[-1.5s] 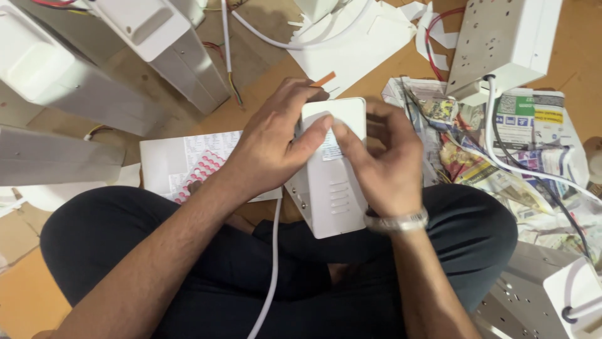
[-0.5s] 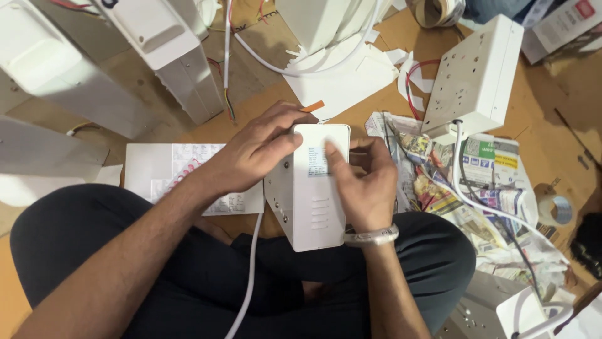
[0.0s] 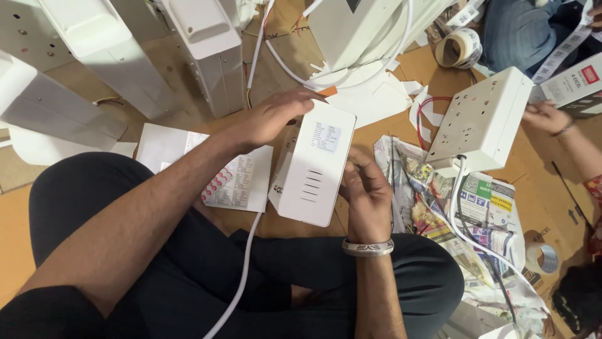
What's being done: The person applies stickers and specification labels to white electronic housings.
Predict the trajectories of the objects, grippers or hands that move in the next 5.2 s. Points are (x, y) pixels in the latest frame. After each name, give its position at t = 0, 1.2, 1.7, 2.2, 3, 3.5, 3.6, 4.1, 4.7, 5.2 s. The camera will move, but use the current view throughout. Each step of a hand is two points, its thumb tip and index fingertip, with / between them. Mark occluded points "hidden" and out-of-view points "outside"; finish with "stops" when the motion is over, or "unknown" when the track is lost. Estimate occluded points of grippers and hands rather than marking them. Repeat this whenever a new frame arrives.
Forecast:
white electronic housing with cable: (312, 164) (320, 168) (321, 167) (322, 172) (323, 175) (328, 176) (327, 176) (329, 175) (329, 176) (331, 197)
orange U-shaped template: (326, 92) (334, 96) (336, 95) (339, 98) (339, 102) (347, 104) (345, 103) (347, 105) (345, 103) (347, 121)
left hand: (307, 102)/(327, 103) (318, 105)/(328, 105) (320, 105)/(337, 101) (325, 108)/(335, 107) (327, 112)/(335, 111) (332, 116)/(343, 115) (331, 115)/(342, 115) (333, 116)/(343, 115) (330, 114)/(340, 112) (350, 186)/(346, 132)
right hand: (347, 166)/(345, 153) (429, 115)/(369, 145) (392, 105)/(347, 131) (325, 154)/(369, 117) (332, 161)/(364, 126) (342, 158)/(370, 129) (339, 160)/(373, 130) (343, 161)/(370, 132) (312, 174)/(366, 134) (310, 212)/(379, 162)

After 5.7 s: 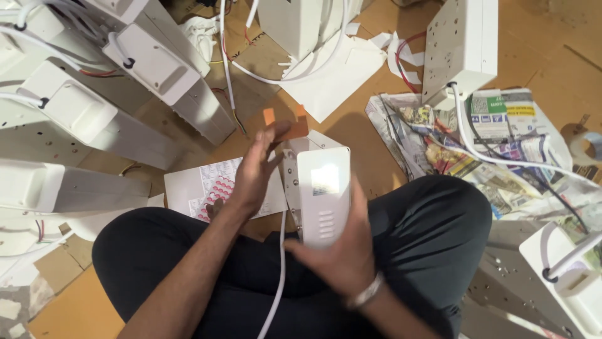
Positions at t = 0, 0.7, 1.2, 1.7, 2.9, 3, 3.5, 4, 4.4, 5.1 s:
white electronic housing with cable: (320, 191) (291, 134) (326, 137) (332, 138) stops
orange U-shaped template: (287, 125) (229, 141) (250, 138) (224, 124) (199, 182) (198, 184) hidden hidden hidden hidden
sheet of pink round stickers: (216, 196) (216, 196) (216, 196) (216, 196) (216, 198) (218, 192) (212, 181) (203, 182) (196, 185) (191, 184)
left hand: (259, 134)/(285, 126) (216, 136)/(233, 134) (233, 138)/(252, 136) (206, 122)/(212, 106) (205, 185)/(202, 182) (211, 185)/(206, 181) (233, 153)/(233, 154) (235, 151)/(238, 147) stops
right hand: (288, 244)/(336, 171) (283, 167)/(336, 130) (310, 159)/(345, 155) (339, 146)/(341, 151) (236, 189)/(234, 182) (243, 176)/(242, 169) (251, 151)/(256, 141) (240, 150)/(240, 137) (238, 150)/(236, 141) (239, 151)/(245, 145)

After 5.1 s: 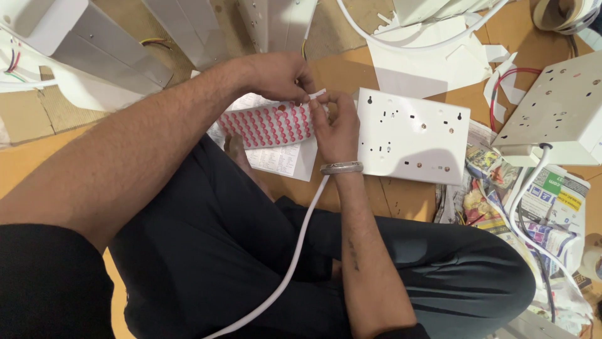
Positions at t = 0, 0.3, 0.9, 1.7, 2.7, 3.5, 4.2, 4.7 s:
white electronic housing with cable: (411, 137) (411, 137) (411, 137) (411, 137) (411, 137) (430, 138) (508, 111) hidden
sheet of pink round stickers: (269, 125) (279, 125) (285, 128) (281, 133) (274, 135) stops
small pink round sticker: hidden hidden (468, 135) (450, 158) (458, 155) (494, 123) (536, 87) hidden
left hand: (305, 101)/(307, 99) (305, 99)/(301, 99) (299, 110)/(295, 110) (300, 114)/(301, 109) (274, 120)/(278, 110) (408, 114)/(391, 117) (451, 130)/(443, 144) (538, 313)/(548, 311)
right hand: (313, 103)/(321, 99) (328, 103)/(336, 98) (475, 134)/(479, 136) (453, 159)/(455, 159) (468, 146)/(477, 156) (463, 173)/(453, 189) (522, 127)/(514, 142) unknown

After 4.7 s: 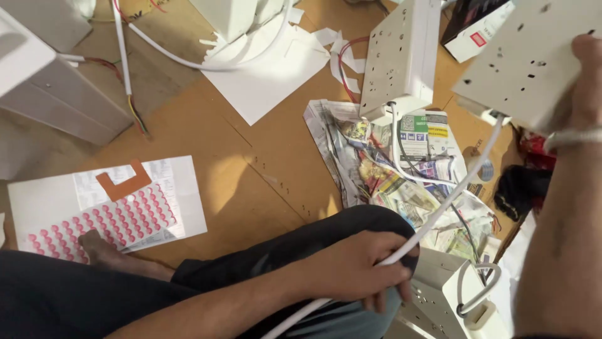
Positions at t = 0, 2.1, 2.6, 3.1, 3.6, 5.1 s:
white electronic housing with cable: (56, 89) (56, 89) (56, 89) (44, 59) (144, 136) (262, 248)
left hand: (404, 276)/(415, 262) (152, 171)/(154, 147) (155, 200)/(155, 192) (101, 175)/(101, 161) (51, 61)/(35, 61) (142, 177)/(146, 163)

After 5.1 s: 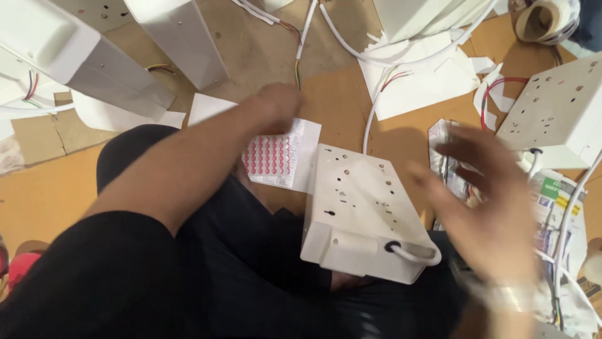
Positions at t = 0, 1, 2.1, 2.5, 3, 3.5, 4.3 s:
sheet of silver specification labels: (263, 146) (268, 143) (265, 122) (267, 115) (271, 112) (272, 113) (279, 110)
left hand: (282, 123)/(288, 114) (293, 119)/(301, 114) (291, 91)/(296, 80) (283, 88)/(284, 79) (288, 83)/(291, 76) (286, 82)/(291, 75) (279, 80)/(292, 69)
right hand: (418, 179)/(445, 139) (309, 130)/(308, 121) (311, 109)/(309, 99) (316, 84)/(329, 65) (303, 83)/(306, 80) (310, 85)/(325, 62) (322, 86)/(325, 77)

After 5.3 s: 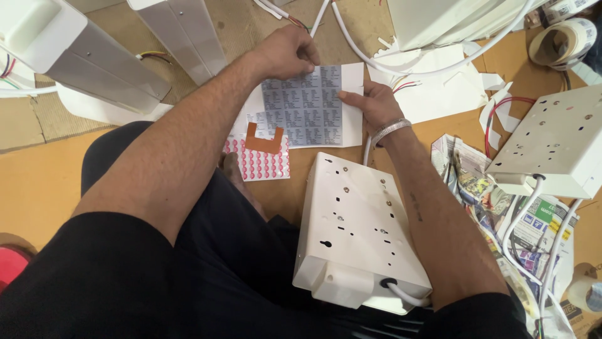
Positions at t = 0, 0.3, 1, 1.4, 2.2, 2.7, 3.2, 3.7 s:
sheet of silver specification labels: (296, 107) (296, 113) (296, 118) (297, 119) (298, 118) (297, 116) (304, 128) (304, 128)
small silver specification label: hidden hidden hidden hidden hidden (322, 48) (350, 70) (389, 100)
left hand: (311, 69)/(313, 61) (332, 83)/(331, 78) (331, 92)/(321, 87) (327, 92)/(321, 86) (329, 91)/(323, 85) (315, 41)/(310, 40) (362, 77)/(356, 67) (383, 86)/(384, 66)
right hand: (342, 96)/(340, 89) (343, 94)/(341, 91) (339, 96)/(336, 92) (337, 97)/(334, 92) (336, 95)/(334, 93) (346, 101)/(356, 93) (375, 61)/(362, 74) (406, 117)/(399, 114)

